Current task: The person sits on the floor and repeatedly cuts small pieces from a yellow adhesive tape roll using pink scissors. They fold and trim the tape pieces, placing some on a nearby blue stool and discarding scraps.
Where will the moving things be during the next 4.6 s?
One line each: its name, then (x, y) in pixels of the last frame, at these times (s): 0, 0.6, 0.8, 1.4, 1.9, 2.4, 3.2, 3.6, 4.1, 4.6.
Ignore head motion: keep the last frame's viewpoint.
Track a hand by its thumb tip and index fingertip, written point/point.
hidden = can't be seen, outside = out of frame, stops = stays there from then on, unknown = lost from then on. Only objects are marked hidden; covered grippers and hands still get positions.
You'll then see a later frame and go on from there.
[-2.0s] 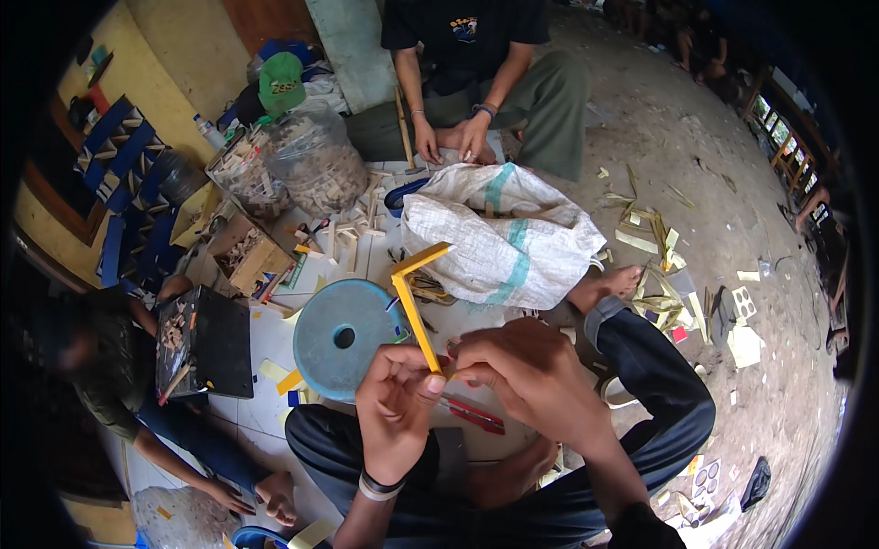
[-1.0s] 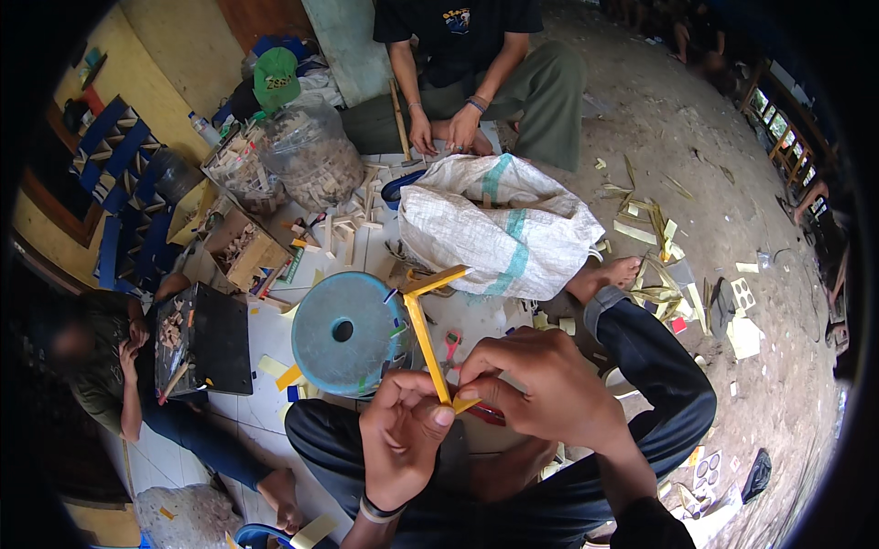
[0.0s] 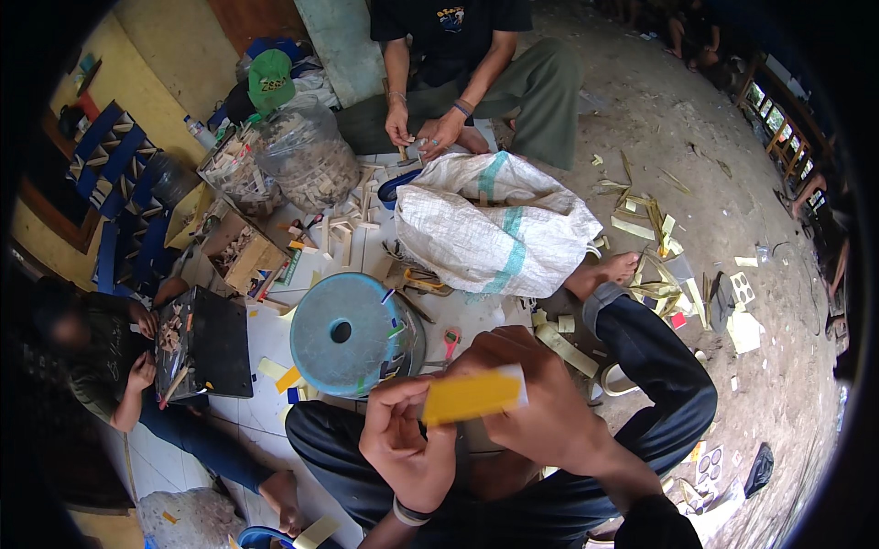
yellow U-shaped wooden frame with lettering: (453, 402) (440, 443) (431, 436) (405, 415) (414, 397) (420, 401) (438, 442) (467, 455) (459, 435) (412, 423)
left hand: (448, 410)/(421, 384) (447, 394)/(431, 378) (441, 394)/(420, 372) (433, 373)/(422, 343) (439, 367)/(443, 336) (444, 369)/(443, 341) (445, 389)/(433, 371) (450, 396)/(434, 377) (445, 371)/(444, 358) (426, 357)/(405, 346)
right hand: (470, 390)/(466, 381) (466, 380)/(464, 344) (468, 371)/(463, 334) (456, 379)/(458, 367) (458, 376)/(459, 368) (458, 380)/(462, 372) (462, 389)/(464, 381) (461, 374)/(468, 385) (493, 322)/(467, 353) (446, 361)/(446, 337)

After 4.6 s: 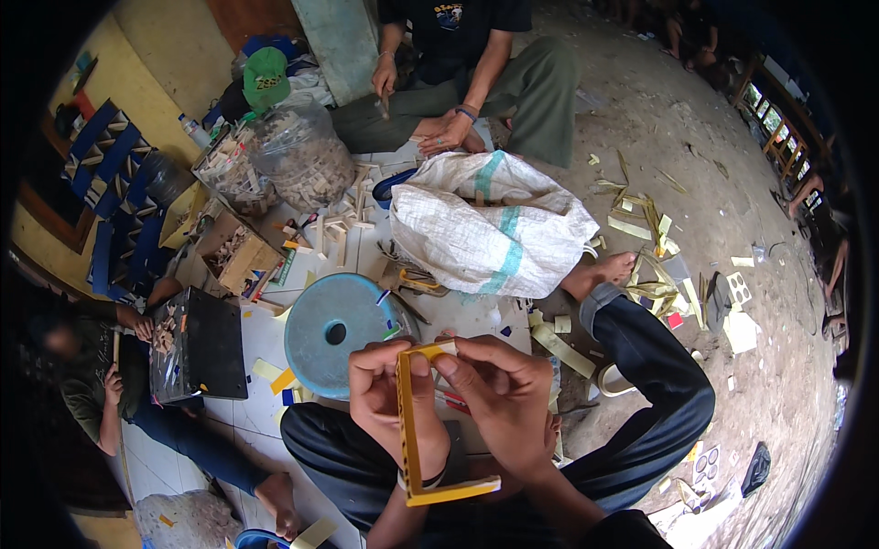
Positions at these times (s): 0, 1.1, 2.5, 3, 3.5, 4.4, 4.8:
yellow U-shaped wooden frame with lettering: (409, 428) (402, 346) (414, 286) (410, 317) (362, 363) (345, 417) (350, 420)
left hand: (423, 361)/(401, 350) (442, 343)/(440, 323) (403, 320)/(405, 308) (366, 320)/(384, 311) (311, 380)/(329, 368) (314, 426)/(324, 421) (322, 422)/(334, 421)
right hand: (444, 365)/(443, 340) (461, 349)/(457, 318) (463, 299)/(456, 310) (418, 306)/(421, 332) (362, 362)/(352, 367) (318, 424)/(312, 398) (326, 417)/(314, 404)

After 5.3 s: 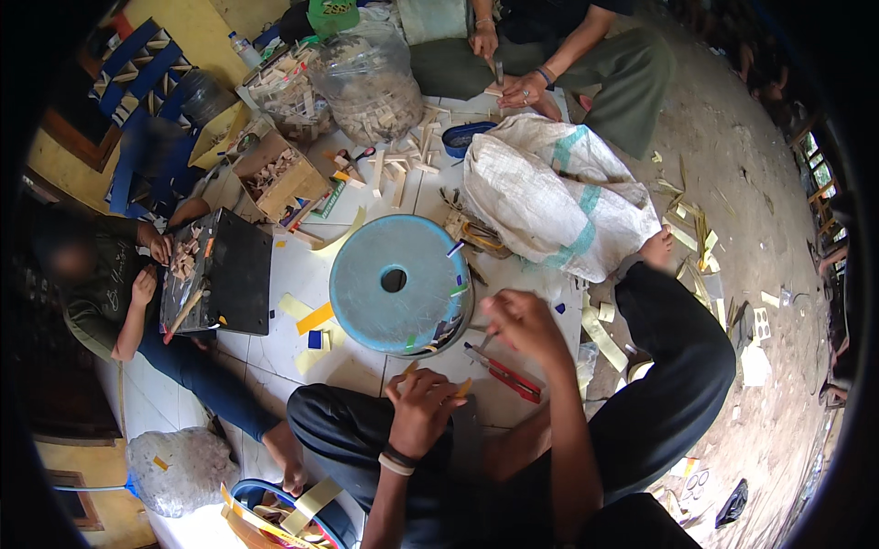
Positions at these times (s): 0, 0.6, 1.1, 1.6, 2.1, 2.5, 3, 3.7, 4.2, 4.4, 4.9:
pink-handled scissors: (486, 334) (501, 332) (504, 331) (517, 323) (532, 314) (545, 307) (526, 312) (516, 297) (510, 314) (533, 302) (530, 308)
long yellow adhesive tape strip: (315, 318) (315, 318) (315, 318) (319, 315) (322, 319) (323, 317) (332, 322) (286, 356) (415, 372) (435, 362) (407, 358)
left hand: (458, 402)/(451, 394) (383, 369)/(377, 378) (342, 315)/(322, 305) (344, 309)/(333, 301) (341, 309)/(334, 298) (341, 307)/(334, 298) (354, 319)/(339, 310) (273, 348)/(277, 350) (370, 357)/(364, 354) (414, 352)/(402, 342) (424, 350)/(427, 341)
right hand: (484, 310)/(482, 309) (516, 339)/(504, 311) (523, 339)/(508, 318) (532, 324)/(534, 316) (546, 316)/(553, 307) (538, 309)/(542, 302) (526, 321)/(527, 302) (508, 328)/(509, 302) (477, 346)/(486, 311) (494, 325)/(508, 303) (498, 345)/(504, 319)

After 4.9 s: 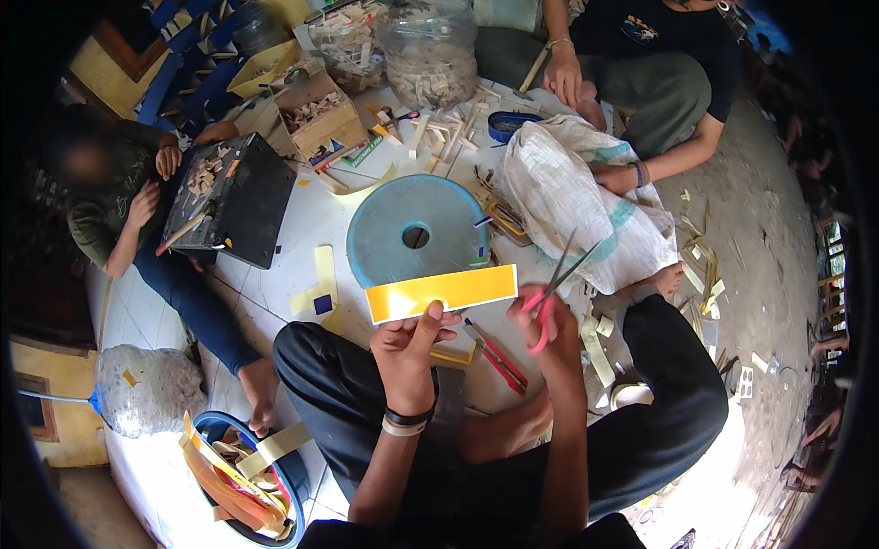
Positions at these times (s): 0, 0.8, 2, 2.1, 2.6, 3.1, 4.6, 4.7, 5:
pink-handled scissors: (548, 292) (483, 338) (480, 337) (481, 338) (479, 336) (456, 305) (512, 348) stops
long yellow adhesive tape strip: (441, 294) (453, 301) (451, 303) (452, 302) (450, 302) (428, 285) (367, 271) stops
small yellow adhesive tape piece: hidden hidden hidden hidden hidden hidden (468, 265) (468, 265) (493, 271)
left hand: (435, 308)/(439, 301) (448, 315)/(451, 306) (447, 316)/(449, 308) (447, 316)/(450, 307) (445, 315)/(445, 303) (426, 298)/(423, 287) (451, 364)/(452, 355) (452, 364)/(453, 355) (458, 356)/(459, 347)
right hand: (507, 322)/(517, 299) (455, 380)/(467, 348) (452, 377)/(465, 347) (453, 378)/(466, 347) (452, 379)/(470, 353) (433, 350)/(438, 315) (481, 266)/(496, 267) (478, 265)/(493, 265) (492, 270)/(497, 268)

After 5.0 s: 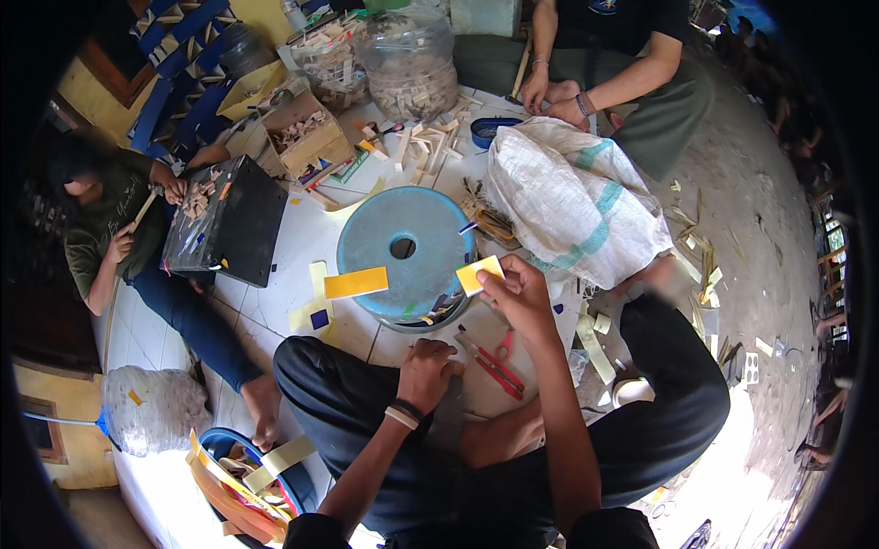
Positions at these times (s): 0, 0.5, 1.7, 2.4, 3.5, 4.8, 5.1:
small yellow adhesive tape piece: (481, 276) (467, 297) (476, 292) (481, 290) (462, 324) (462, 301) (443, 291)
left hand: (454, 362)/(454, 353) (423, 303)/(446, 302) (448, 306)/(453, 303) (445, 306)/(453, 302) (443, 310)/(453, 313) (437, 307)/(426, 286) (423, 304)/(407, 281)
right hand: (479, 275)/(484, 273) (466, 296)/(469, 287) (474, 292)/(479, 280) (480, 289)/(485, 277) (473, 326)/(468, 307) (478, 301)/(490, 258) (483, 292)/(483, 283)

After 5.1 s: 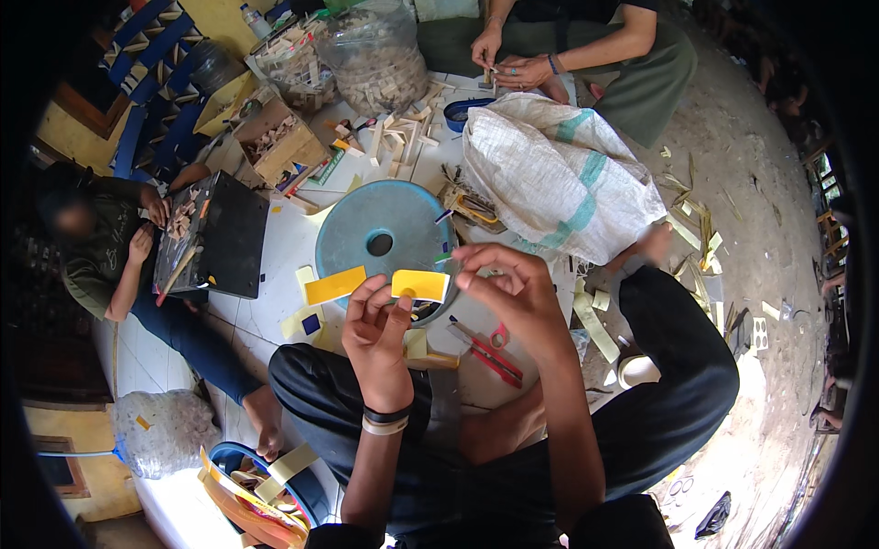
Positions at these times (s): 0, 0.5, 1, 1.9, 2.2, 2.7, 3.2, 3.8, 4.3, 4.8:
yellow U-shaped wooden frame with lettering: (437, 361) (437, 361) (456, 364) (416, 332) (420, 324) (417, 315) (397, 328) (402, 326) (396, 328) (395, 332)
small yellow adhesive tape piece: (420, 285) (437, 286) (462, 259) (459, 297) (442, 290) (455, 270) (446, 312) (446, 316) (442, 319) (440, 320)
left hand: (400, 302)/(383, 279) (412, 315)/(394, 290) (459, 365)/(451, 358) (396, 325)/(421, 344) (412, 324)/(407, 304) (417, 322)/(424, 324) (377, 329)/(408, 324) (407, 333)/(409, 325) (398, 335)/(405, 330) (421, 328)/(404, 331)
right hand: (460, 283)/(460, 273) (452, 285)/(456, 275) (473, 278)/(480, 258) (462, 300)/(468, 283) (442, 320)/(447, 278) (449, 303)/(460, 263) (461, 293)/(462, 297) (465, 295)/(465, 297) (459, 302)/(462, 304) (456, 303)/(462, 304)

